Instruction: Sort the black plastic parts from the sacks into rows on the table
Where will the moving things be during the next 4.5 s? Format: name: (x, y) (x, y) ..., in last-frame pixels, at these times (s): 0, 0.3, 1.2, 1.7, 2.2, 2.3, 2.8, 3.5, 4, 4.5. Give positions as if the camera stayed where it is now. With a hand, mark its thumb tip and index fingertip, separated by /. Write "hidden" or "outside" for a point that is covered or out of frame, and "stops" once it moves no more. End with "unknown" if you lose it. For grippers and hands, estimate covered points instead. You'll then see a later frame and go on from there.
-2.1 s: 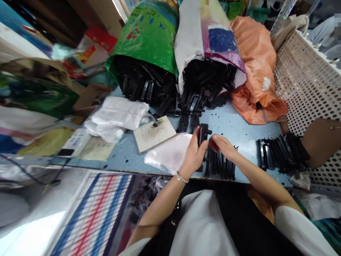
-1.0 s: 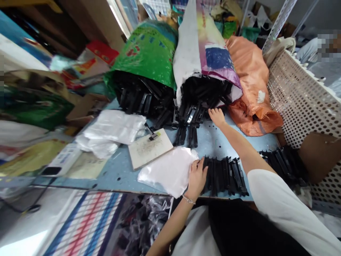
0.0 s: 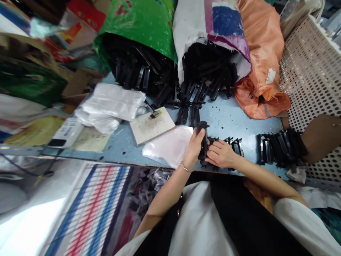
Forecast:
black plastic parts: (202, 141) (200, 152) (204, 139) (176, 142) (184, 156) (183, 155) (169, 162) hidden hidden hidden
black plastic parts: hidden (207, 150) (207, 150) (207, 150) (207, 150) (207, 150) (207, 150) (203, 143) (197, 145) (195, 148)
clear plastic bag: hidden hidden (180, 147) (172, 151) (170, 153) (170, 153) (172, 160) hidden hidden hidden
left hand: (205, 128)/(205, 134) (207, 145)/(204, 144) (180, 152)/(180, 154) (169, 150)/(172, 149) (164, 155)/(167, 140) (164, 158)/(167, 143) (164, 184)/(169, 173) (180, 148)/(181, 147) (177, 145)/(178, 141) (176, 142)/(177, 145)
right hand: (204, 156)/(208, 153) (229, 153)/(231, 147) (205, 155)/(205, 148) (182, 147)/(183, 148) (190, 157)/(181, 167) (189, 154)/(180, 164) (190, 173)/(188, 160) (208, 153)/(213, 144) (206, 151)/(205, 153) (204, 153)/(203, 155)

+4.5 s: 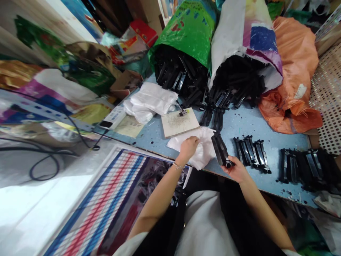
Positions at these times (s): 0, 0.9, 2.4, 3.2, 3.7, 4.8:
black plastic parts: (220, 149) (225, 148) (210, 142) hidden hidden hidden
black plastic parts: (240, 151) (240, 151) (240, 151) (232, 151) (220, 150) (197, 152)
clear plastic bag: (202, 146) (203, 147) (210, 142) hidden hidden hidden
left hand: (199, 142)/(199, 144) (202, 143)/(202, 146) (207, 167)/(219, 152) (195, 163)/(196, 163) (200, 149)/(197, 150) (204, 173)/(212, 158)
right hand: (227, 156)/(224, 158) (232, 151)/(221, 152) (210, 156)/(210, 154) (238, 162)/(240, 151) (223, 158)/(218, 155) (203, 179)/(200, 164)

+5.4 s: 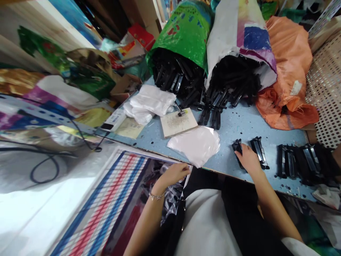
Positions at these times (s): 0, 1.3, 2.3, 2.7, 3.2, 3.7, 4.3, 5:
black plastic parts: (238, 151) (207, 151) (169, 173) hidden hidden hidden hidden hidden
black plastic parts: (259, 152) (259, 152) (257, 147) (247, 154) (254, 149) (219, 159) (219, 159) (207, 146)
clear plastic bag: (198, 145) (198, 147) (169, 175) hidden hidden hidden hidden hidden
clear plastic bag: hidden hidden (199, 145) (199, 145) (200, 146) (201, 146) (200, 146) (207, 145)
left hand: (190, 169)/(189, 172) (193, 149)/(199, 138) (171, 174)/(173, 171) (198, 165)/(197, 166) (201, 150)/(197, 150) (202, 152)/(198, 151) (192, 152)/(198, 148) (211, 170)/(220, 156)
right hand: (237, 150)/(240, 143) (213, 156)/(209, 161) (249, 147)/(255, 140) (250, 159)/(240, 160) (254, 158)/(255, 156) (227, 169)/(217, 166) (225, 170)/(217, 165) (213, 163)/(211, 158)

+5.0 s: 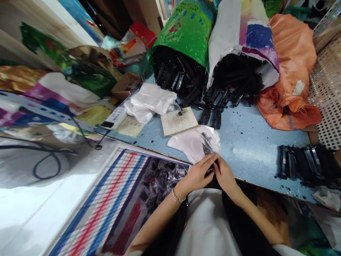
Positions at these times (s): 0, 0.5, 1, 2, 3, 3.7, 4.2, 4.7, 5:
black plastic part: (216, 118) (218, 117) (233, 136) (232, 145) (254, 154) stops
black plastic part: hidden hidden hidden hidden (258, 98) (241, 129) (249, 143) stops
black plastic part: hidden hidden hidden hidden hidden hidden (225, 110) (235, 144) (229, 135)
right hand: (213, 163)/(211, 158) (217, 123)/(221, 121) (235, 143)/(232, 142) (228, 160)/(234, 161) (246, 123)/(244, 124) (231, 134)/(230, 142) (222, 114)/(223, 119) (233, 135)/(236, 131) (232, 157)/(232, 148)

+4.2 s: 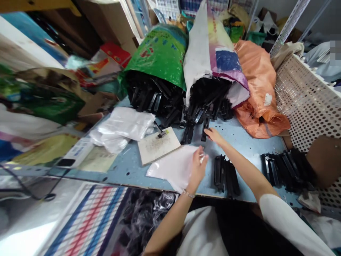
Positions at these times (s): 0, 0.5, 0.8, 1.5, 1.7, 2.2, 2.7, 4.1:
black plastic part: (205, 129) (215, 169) (208, 161) (201, 158) (211, 171) (214, 174) hidden hidden
black plastic part: hidden hidden hidden hidden (224, 112) (218, 134) (217, 155) (218, 173)
left hand: (206, 154)/(202, 146) (217, 154)/(224, 158) (210, 149)/(213, 149) (205, 153)/(200, 151) (210, 162)/(208, 158) (218, 147)/(209, 137) (223, 156)/(210, 143) (208, 145)/(210, 142)
right hand: (203, 131)/(205, 136) (215, 155)/(219, 149) (216, 182)/(216, 168) (208, 168)/(210, 167) (222, 116)/(225, 115) (229, 145)/(227, 144) (225, 144)/(223, 146) (222, 147)/(224, 150)

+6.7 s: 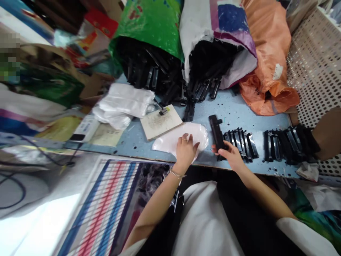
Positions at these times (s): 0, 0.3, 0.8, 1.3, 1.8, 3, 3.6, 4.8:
black plastic parts: (217, 135) (215, 134) (194, 123) (187, 150) (178, 146) hidden hidden hidden
black plastic parts: hidden (213, 142) (213, 142) (213, 142) (213, 142) (188, 125) (185, 146) hidden
clear plastic bag: (189, 140) (187, 142) (181, 145) (181, 145) (177, 145) hidden hidden hidden
left hand: (195, 143)/(195, 139) (189, 145)/(188, 144) (178, 143)/(181, 141) (173, 146)/(177, 133) (182, 167)/(188, 156) (182, 141)/(181, 141) (181, 147)/(183, 135) (178, 170)/(179, 173)
right hand: (218, 150)/(217, 144) (215, 143)/(213, 142) (196, 130)/(190, 133) (196, 151)/(188, 162) (189, 164)/(187, 164) (202, 135)/(201, 137) (201, 155)/(195, 156) (221, 150)/(226, 145)

